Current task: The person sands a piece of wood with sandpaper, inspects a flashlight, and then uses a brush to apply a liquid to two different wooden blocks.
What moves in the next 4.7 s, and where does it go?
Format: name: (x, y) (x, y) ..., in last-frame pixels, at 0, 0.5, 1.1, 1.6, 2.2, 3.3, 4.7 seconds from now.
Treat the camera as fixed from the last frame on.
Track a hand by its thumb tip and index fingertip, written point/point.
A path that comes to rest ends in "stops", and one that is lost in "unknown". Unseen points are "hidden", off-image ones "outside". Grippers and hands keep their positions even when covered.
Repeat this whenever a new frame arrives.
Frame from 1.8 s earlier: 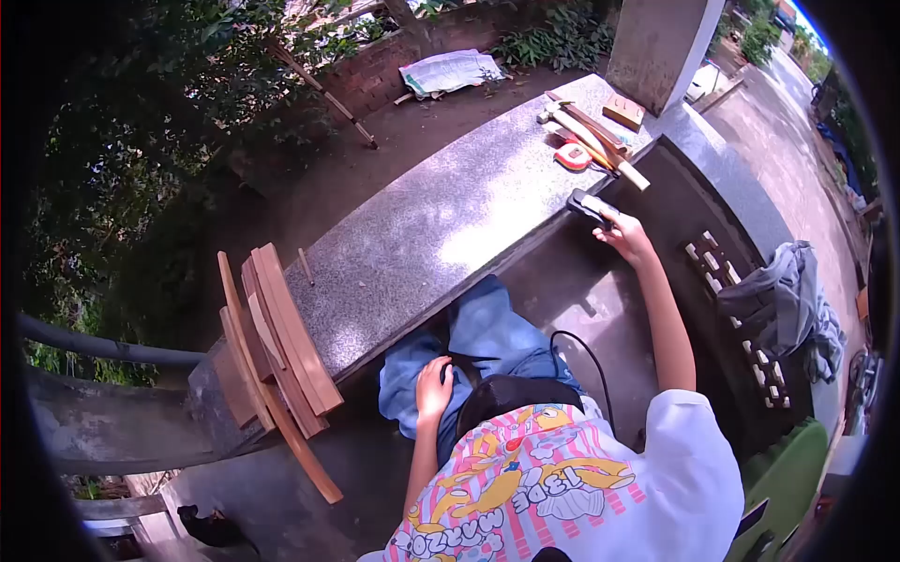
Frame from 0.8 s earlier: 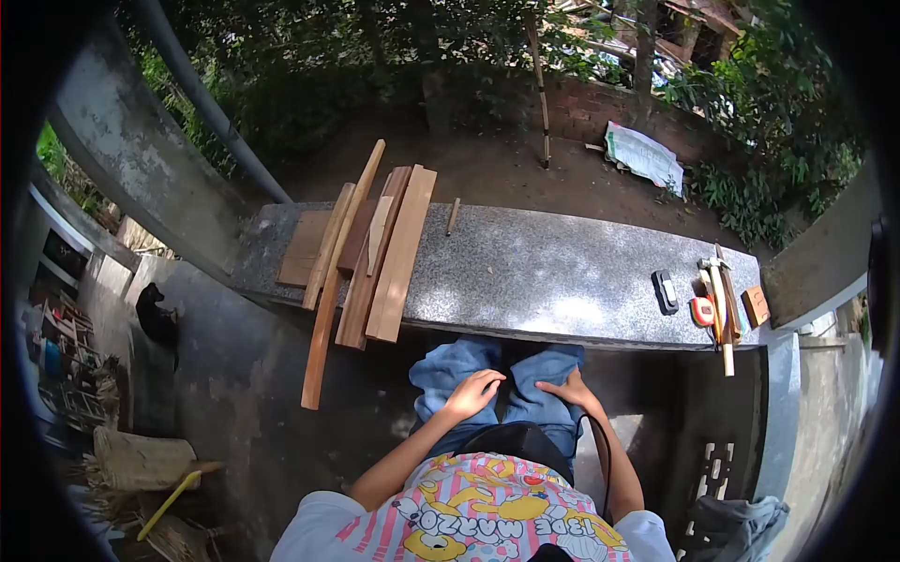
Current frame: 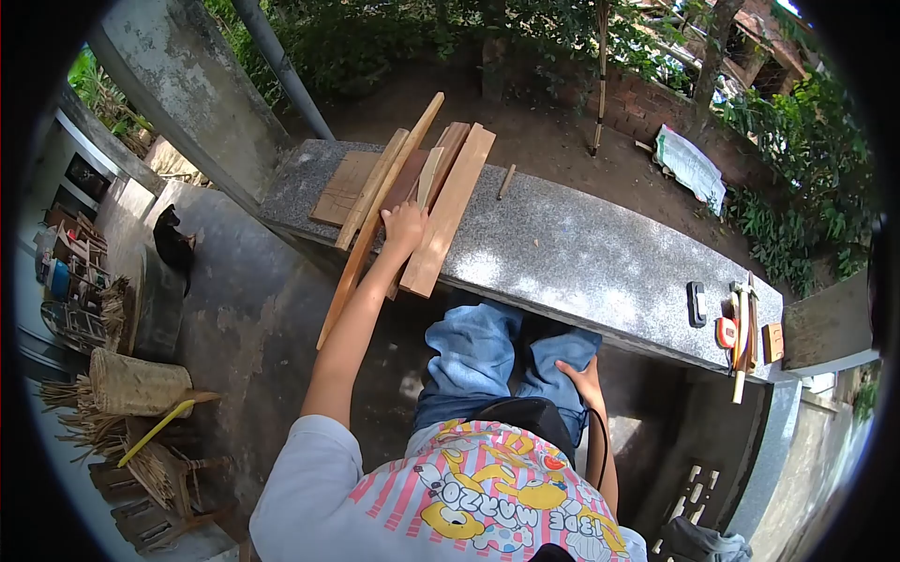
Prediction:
light tapered piece of wood: (427, 178) (533, 256) (547, 271) stops
teal sandpaper: hidden hidden hidden hidden hidden (763, 346) (528, 342)
left hand: (424, 205)/(409, 212) (508, 289)/(504, 295) (525, 295)/(511, 296) (744, 541)/(801, 483) (530, 212)/(561, 231) (498, 361)/(495, 331) (518, 325)/(527, 322)
right hand: (559, 364)/(579, 349) (557, 362)/(578, 348) (561, 362)/(583, 348) (558, 363)/(581, 348) (727, 366)/(724, 365) (754, 358)/(766, 346) (550, 362)/(523, 324)

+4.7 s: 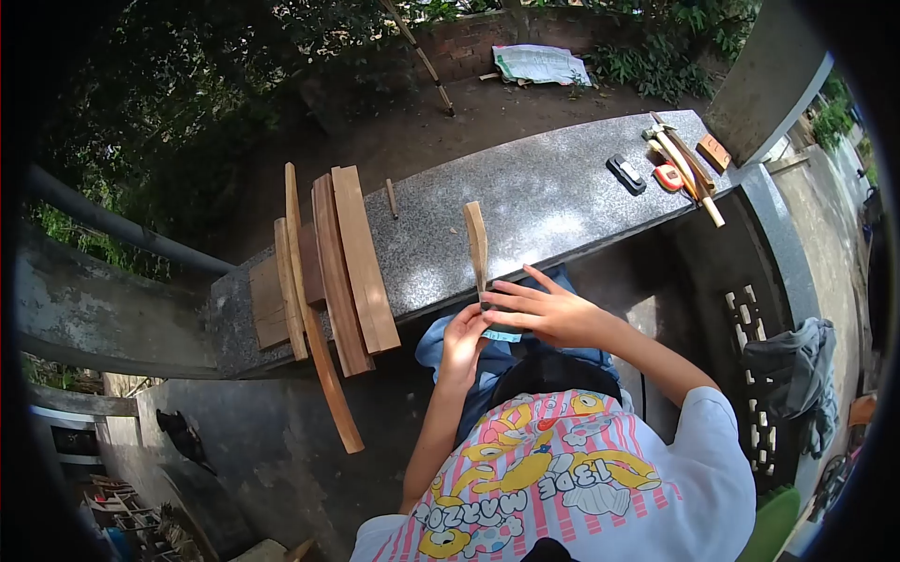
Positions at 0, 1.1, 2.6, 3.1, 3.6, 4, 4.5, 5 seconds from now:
light tapered piece of wood: (478, 253) (505, 253) (497, 264) stops
teal sandpaper: (502, 329) (536, 213) (514, 237) stops
left hand: (486, 315)/(492, 307) (485, 290)/(493, 297) (466, 293)/(482, 301) (384, 471)/(343, 380) (422, 436)/(395, 358) (423, 416)/(392, 337) (361, 421)/(324, 328) (332, 441)/(264, 345)
right hand: (536, 325)/(487, 315) (556, 227)/(533, 203) (531, 250)/(513, 226) (524, 245)/(502, 227) (519, 249)/(503, 229) (519, 251)/(503, 228) unknown

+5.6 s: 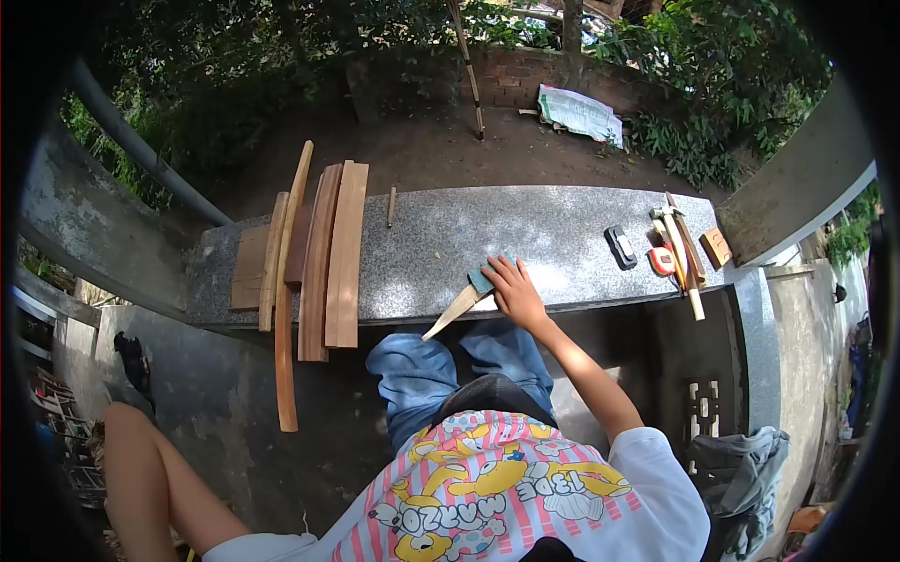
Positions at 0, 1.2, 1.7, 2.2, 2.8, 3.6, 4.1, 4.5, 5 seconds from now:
light tapered piece of wood: (463, 302) (470, 296) (473, 289) (467, 289) (469, 286) stops
teal sandpaper: (487, 278) (492, 274) (476, 286) (493, 278) (497, 277) (470, 281) (465, 284) (470, 277) (479, 276)
left hand: (226, 470)/(173, 415) (440, 324)/(419, 296) (435, 302)/(436, 293) stops
right hand: (497, 293)/(486, 268) (492, 294)/(487, 268) (471, 305)/(461, 281) (482, 298)/(476, 274) (482, 295)/(478, 269) (461, 303)/(452, 280) (457, 304)/(449, 283) (460, 294)/(454, 272) (467, 291)/(462, 271)

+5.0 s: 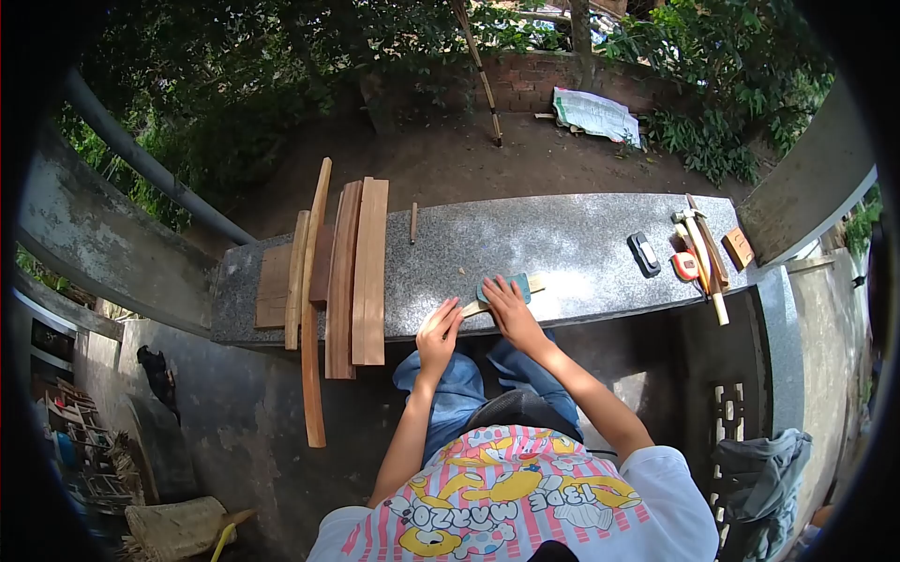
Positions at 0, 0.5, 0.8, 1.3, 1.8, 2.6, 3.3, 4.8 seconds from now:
teal sandpaper: (503, 291) (509, 284) (520, 283) (511, 288) (509, 281) (481, 304) (511, 271) (499, 290)
right hand: (493, 306)/(487, 287) (497, 300)/(491, 282) (507, 301)/(501, 281) (498, 308)/(491, 288) (497, 301)/(491, 282) (472, 322)/(465, 304) (496, 282)/(493, 268) (498, 313)/(481, 292)

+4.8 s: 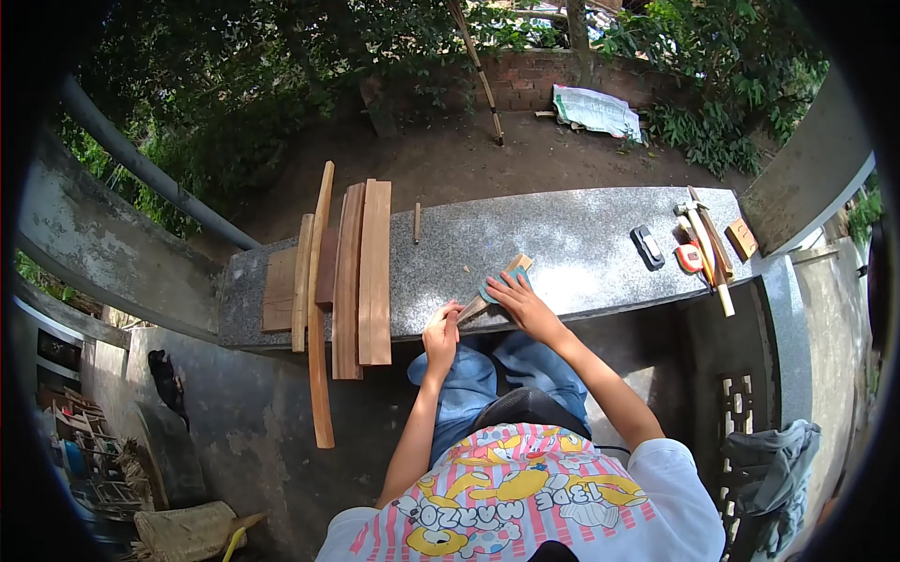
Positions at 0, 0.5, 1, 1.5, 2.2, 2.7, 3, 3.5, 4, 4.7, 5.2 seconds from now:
light tapered piece of wood: (494, 289) (491, 288) (495, 284) (495, 286) (508, 286) (525, 276) stops
teal sandpaper: (503, 287) (500, 283) (490, 293) (482, 297) (487, 294) (522, 269) stops
black flashlight-like handheld fan: hidden hidden hidden hidden (244, 319) (244, 319) (255, 303) (252, 308) (225, 326) (512, 330) (485, 352)
left hand: (454, 312)/(460, 327) (448, 307)/(459, 309) (451, 308)/(459, 305) (448, 308)/(458, 324) (426, 310)/(420, 303) (294, 317)/(298, 316) (259, 304)/(236, 300) (260, 317)/(249, 323) (237, 320)/(250, 330) (498, 384)/(513, 369) (435, 320)/(480, 299)
right hand: (503, 310)/(485, 289) (499, 314)/(475, 292) (492, 321)/(468, 300) (478, 324)/(460, 305) (480, 318)/(469, 304) (520, 294)/(508, 276) (523, 291)/(516, 271) (522, 292)/(516, 272) (522, 293)/(512, 273) (501, 364)/(478, 345) (486, 417)/(472, 391)

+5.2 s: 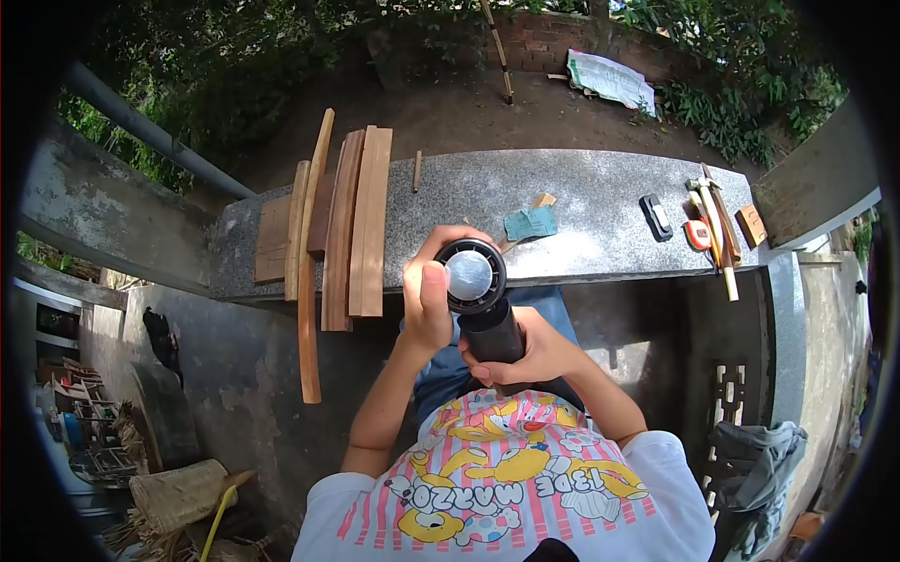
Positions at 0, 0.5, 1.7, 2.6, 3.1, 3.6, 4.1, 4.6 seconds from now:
small black rectangular device with silver top: (657, 218) (657, 218) (657, 218) (657, 218) (657, 218) (630, 201) (615, 196) (614, 195)
black flashlight-like handheld fan: (481, 305) (463, 308) (480, 344) (523, 387) (692, 188) (664, 172) (637, 172) (636, 173)
left hand: (427, 265)/(478, 247) (389, 257)/(467, 256) (424, 285)/(498, 300) (491, 391)/(548, 335) (624, 231)/(631, 207) (622, 222)/(635, 202) (602, 216)/(607, 190) (600, 260)/(607, 241)
right hand: (478, 379)/(464, 349) (508, 325)/(448, 370) (522, 380)/(455, 349) (539, 430)/(523, 387) (677, 209)/(684, 194) (652, 195)/(652, 178) (622, 197)/(623, 164) (625, 199)/(626, 167)

